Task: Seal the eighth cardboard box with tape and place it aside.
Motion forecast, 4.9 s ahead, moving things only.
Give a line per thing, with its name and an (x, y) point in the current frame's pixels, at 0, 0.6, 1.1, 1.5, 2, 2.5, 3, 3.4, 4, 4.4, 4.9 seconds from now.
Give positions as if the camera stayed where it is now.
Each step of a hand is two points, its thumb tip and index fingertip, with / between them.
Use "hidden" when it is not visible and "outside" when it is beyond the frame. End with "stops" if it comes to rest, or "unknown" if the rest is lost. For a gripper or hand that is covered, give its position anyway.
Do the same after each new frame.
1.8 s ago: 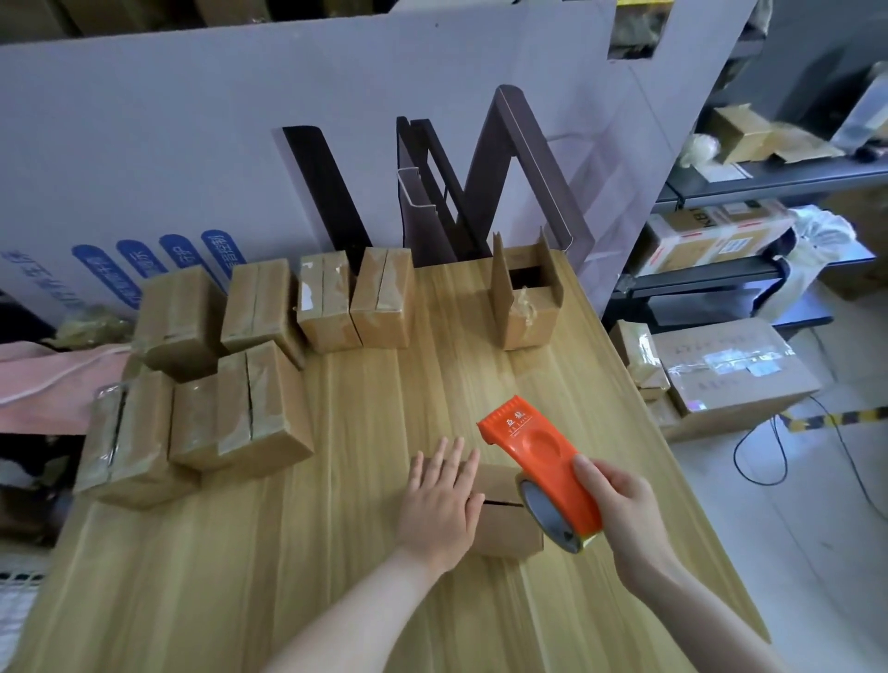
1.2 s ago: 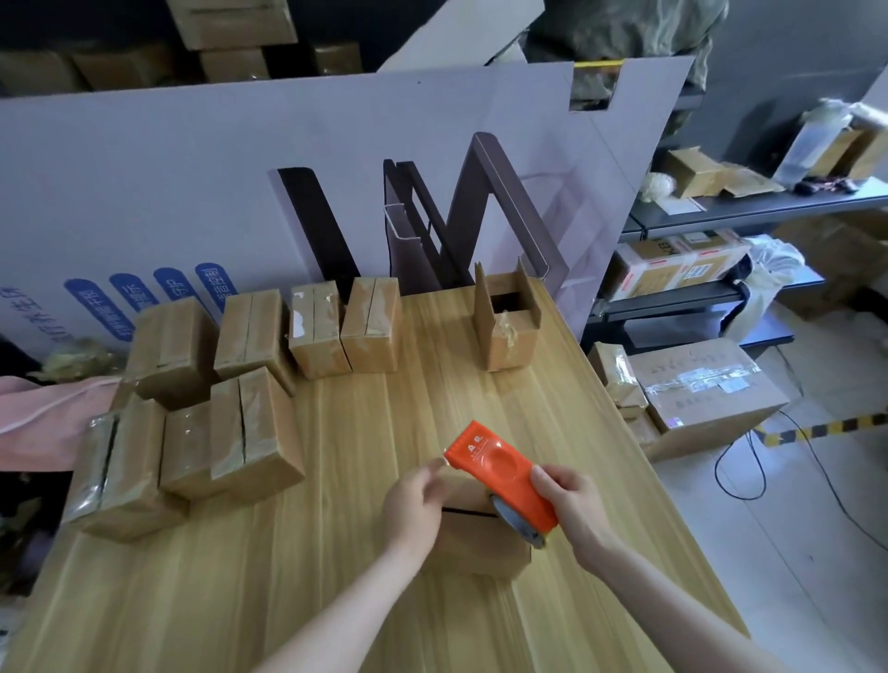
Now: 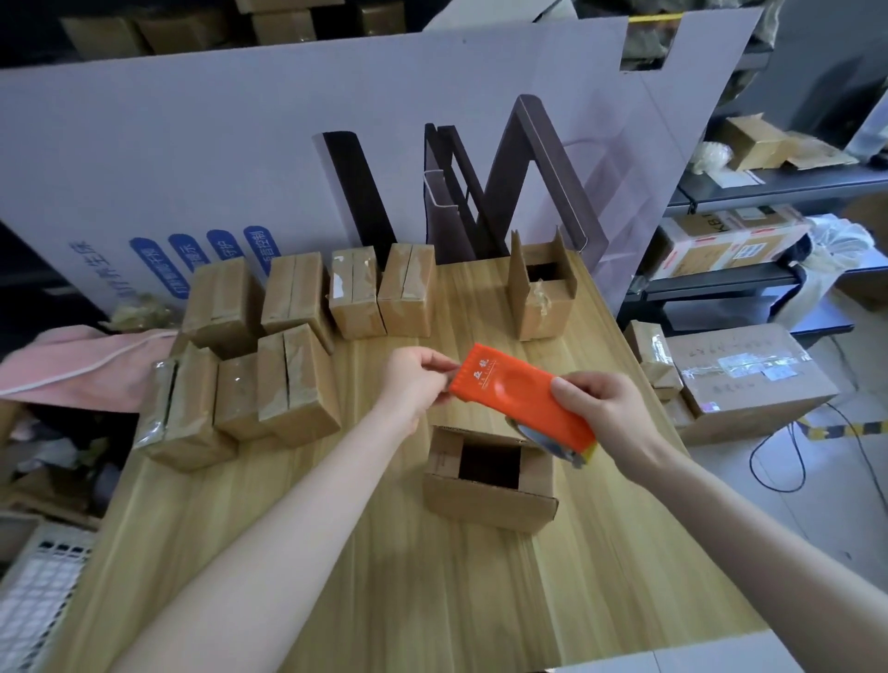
orange tape dispenser: (524, 400) (575, 405) (555, 405) (538, 431) (530, 454) (524, 458) (522, 457) (516, 459) (646, 509) (618, 516) (572, 489)
left hand: (456, 376)/(457, 371) (425, 379)/(429, 379) (456, 423)/(467, 426) (453, 412)/(456, 410) (402, 420)/(404, 420) (427, 456)/(425, 454) (431, 434)/(439, 451) (468, 430)/(480, 423) (474, 428)/(468, 450) (479, 427)/(473, 440) (528, 466)/(508, 454)
right hand: (549, 380)/(542, 399) (600, 389)/(593, 415) (582, 390)/(572, 411) (564, 415)/(570, 442) (555, 434)/(552, 460) (547, 439)/(549, 468) (545, 438)/(547, 465) (539, 441)/(538, 461) (671, 500)/(666, 510) (631, 495)/(639, 507) (591, 477)/(603, 483)

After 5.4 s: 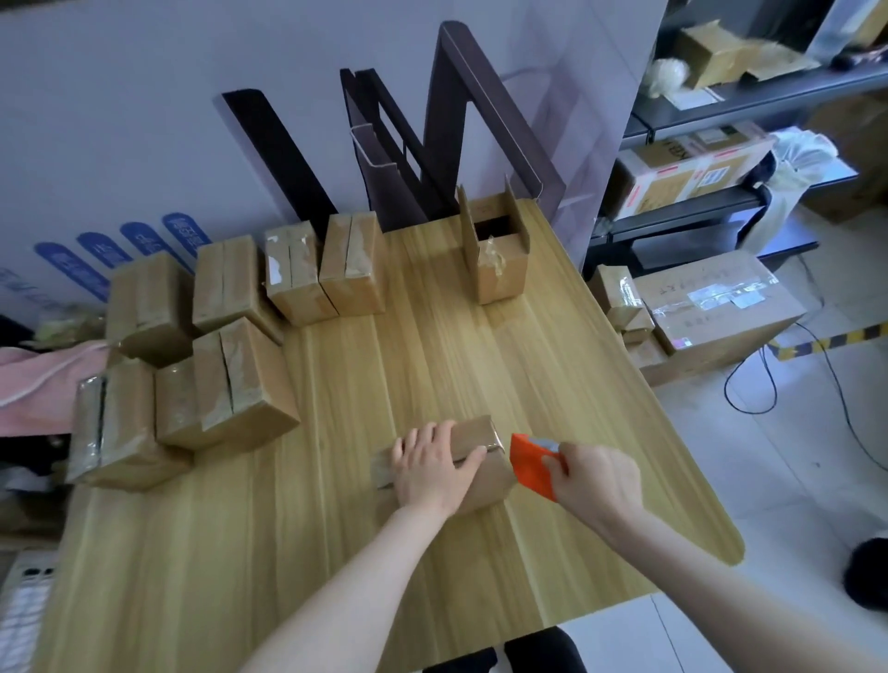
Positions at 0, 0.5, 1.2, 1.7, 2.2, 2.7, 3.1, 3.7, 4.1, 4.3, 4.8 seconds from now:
orange tape dispenser: (536, 463) (523, 424) (491, 403) (556, 420) (553, 436) (512, 446) (489, 436) (483, 453) (501, 376) (482, 386) (485, 387)
small cardboard box: (447, 472) (421, 505) (421, 505) (421, 505) (421, 505) (422, 499) (426, 504) (423, 499) (459, 436) stops
left hand: (480, 443)/(452, 421) (423, 390)/(426, 392) (421, 370)/(424, 375) (359, 386)/(367, 375) (399, 411)/(394, 415) (396, 422)/(400, 430) (415, 429)/(406, 418) (413, 427)/(414, 417) (413, 432)/(400, 457) (415, 428)/(393, 442) (399, 393)/(406, 411)
right hand: (551, 452)/(566, 465) (561, 418)/(549, 429) (530, 394)/(514, 405) (588, 401)/(581, 418) (575, 419)/(579, 435) (529, 426)/(540, 432) (500, 414)/(521, 426) (488, 437)/(502, 454) (523, 365)/(532, 393) (505, 375)/(506, 403) (510, 372)/(514, 406)

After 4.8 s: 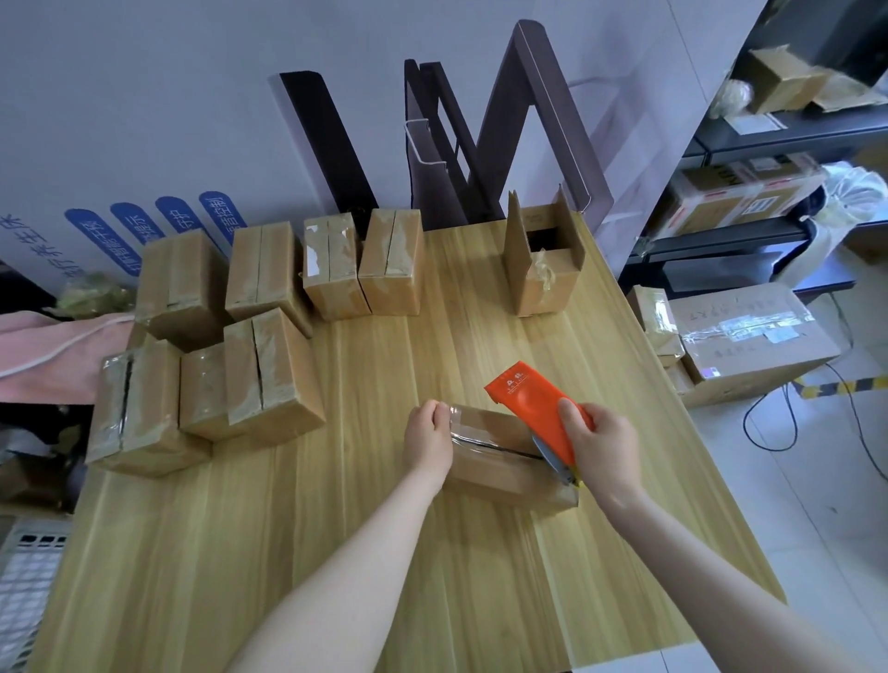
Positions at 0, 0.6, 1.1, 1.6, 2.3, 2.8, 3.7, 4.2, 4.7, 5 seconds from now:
orange tape dispenser: (538, 413) (537, 412) (581, 416) (537, 419) (543, 402) (645, 477) (566, 459) (544, 431) (558, 416) (553, 409)
small cardboard box: (506, 458) (503, 455) (512, 467) (466, 500) (466, 500) (466, 500) (468, 489) (474, 493) (513, 468) (519, 465)
left hand: (438, 406)/(445, 426) (445, 395)/(465, 411) (497, 433)/(499, 417) (436, 360)/(451, 365) (476, 332)/(474, 348) (431, 376)/(434, 374) (446, 399)/(418, 398) (466, 406)/(467, 421) (441, 425)/(449, 447) (448, 447)/(451, 457)
right hand: (566, 400)/(569, 437) (568, 399)/(571, 435) (621, 406)/(605, 433) (572, 406)/(560, 426) (581, 387)/(571, 415) (676, 462)/(677, 485) (586, 448)/(598, 463) (557, 485)/(558, 452) (575, 408)/(594, 427) (582, 398)/(584, 439)

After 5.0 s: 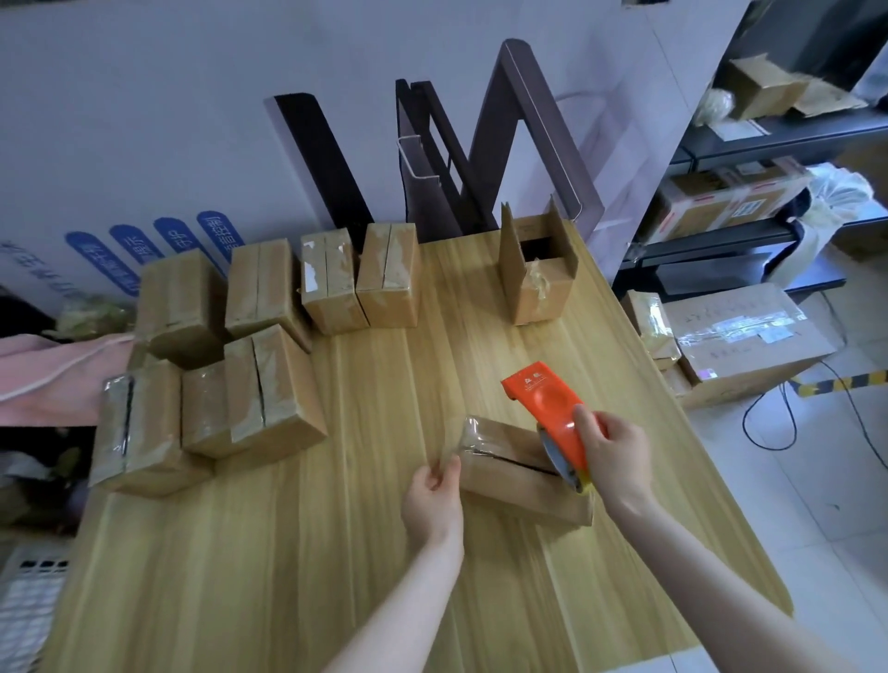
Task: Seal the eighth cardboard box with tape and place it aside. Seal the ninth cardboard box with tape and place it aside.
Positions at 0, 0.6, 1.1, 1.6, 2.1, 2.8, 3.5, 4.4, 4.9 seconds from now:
orange tape dispenser: (552, 416) (553, 420) (548, 418) (535, 392) (498, 348) (610, 283) (632, 293) (517, 427) (505, 450)
small cardboard box: (520, 473) (521, 471) (519, 471) (487, 464) (385, 386) (334, 358) stops
small cardboard box: (537, 265) (537, 265) (537, 265) (537, 265) (537, 265) (537, 265) (526, 326) (481, 497) (487, 506)
left hand: (450, 457)/(453, 468) (458, 414)/(464, 430) (447, 405)/(480, 424) (477, 481)/(481, 434) (372, 441)/(386, 390) (520, 280)/(487, 253) (477, 311)/(480, 297) (465, 474)/(460, 481) (462, 455)/(463, 473)
right hand: (580, 405)/(583, 445) (582, 407)/(591, 447) (577, 403)/(582, 440) (570, 389)/(558, 419) (531, 339)/(520, 366) (646, 275)/(634, 301) (663, 286)/(654, 309) (559, 414)/(543, 453) (529, 428)/(533, 456)

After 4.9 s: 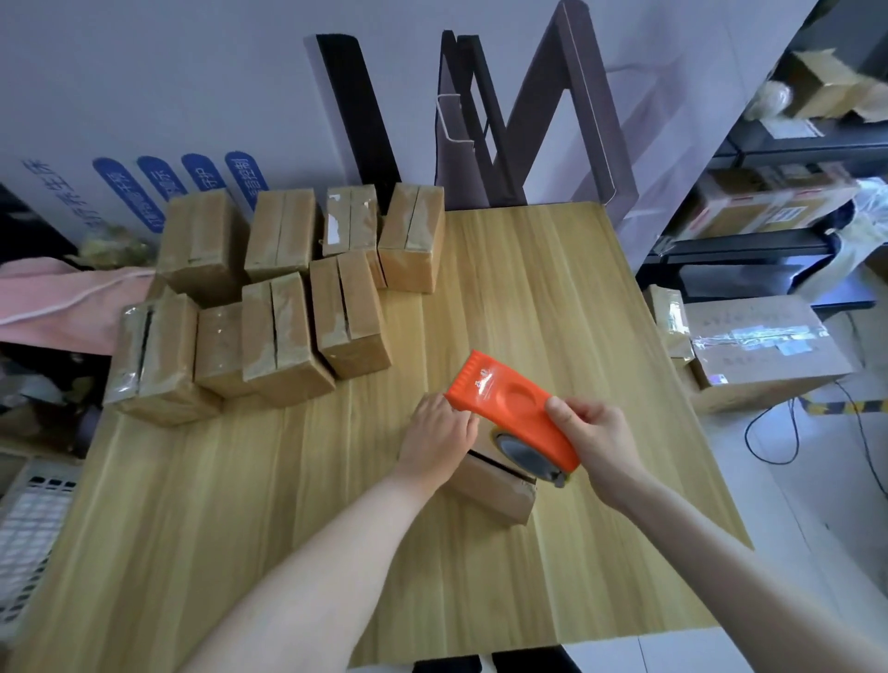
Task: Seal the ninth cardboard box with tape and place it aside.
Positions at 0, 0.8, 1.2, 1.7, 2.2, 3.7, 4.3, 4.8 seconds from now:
orange tape dispenser: (513, 415) (508, 435) (495, 437) (475, 439) (473, 439) (588, 474) (556, 488) (579, 451)
small cardboard box: (486, 472) (468, 469) (468, 469) (468, 469) (468, 471) (478, 457) (478, 454) (454, 461)
left hand: (467, 419)/(467, 436) (454, 389)/(454, 396) (392, 378)/(399, 385) (398, 412)/(405, 426) (410, 390)/(405, 389) (506, 438)/(496, 411) (503, 437)/(492, 421) (468, 439)/(424, 413)
right hand: (540, 396)/(540, 424) (529, 423)/(534, 449) (518, 430)/(525, 451) (494, 423)/(504, 443) (491, 422)/(500, 442) (587, 453)/(615, 466) (562, 483)/(573, 497) (591, 438)/(612, 457)

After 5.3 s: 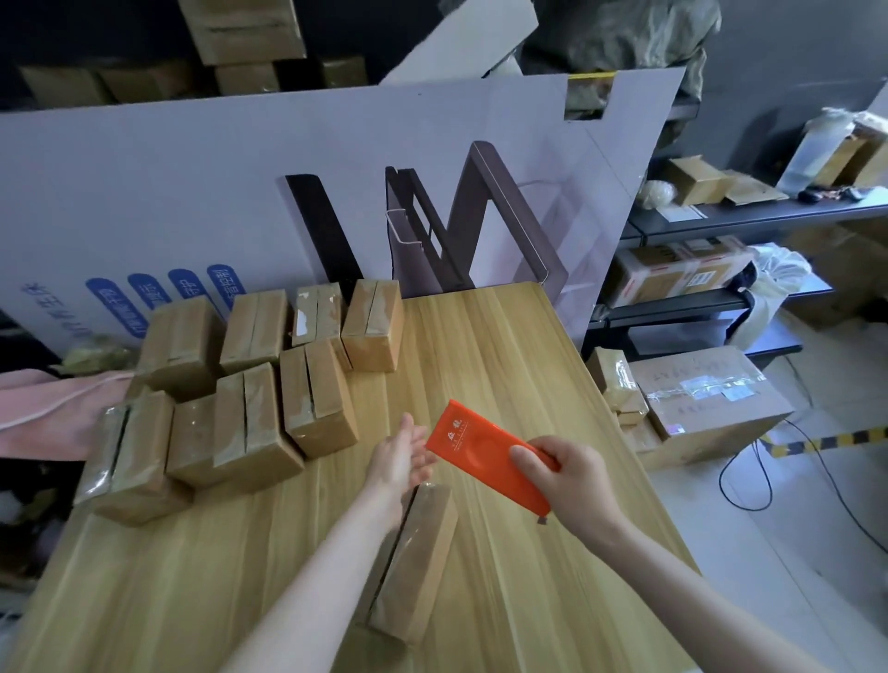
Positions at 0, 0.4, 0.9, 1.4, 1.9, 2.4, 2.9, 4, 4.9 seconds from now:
orange tape dispenser: (490, 457) (487, 464) (465, 445) (545, 496) (524, 501) (491, 504) (459, 490) (477, 459) (477, 462)
small cardboard box: (408, 562) (408, 562) (408, 562) (408, 562) (408, 562) (413, 563) (411, 565) (456, 521) (462, 526)
left hand: (411, 417)/(434, 433) (436, 418)/(440, 429) (412, 413)/(417, 408) (364, 444)/(364, 446) (376, 461)/(377, 470) (387, 475)/(355, 476) (395, 486)/(399, 490) (401, 464)/(379, 454) (413, 458)/(427, 469)
right hand: (513, 449)/(515, 466) (511, 456)/(514, 474) (488, 433)/(494, 453) (559, 486)/(572, 505) (534, 487)/(548, 504) (501, 495)/(525, 505) (464, 474)/(485, 493) (496, 444)/(508, 483) (498, 450)/(507, 486)

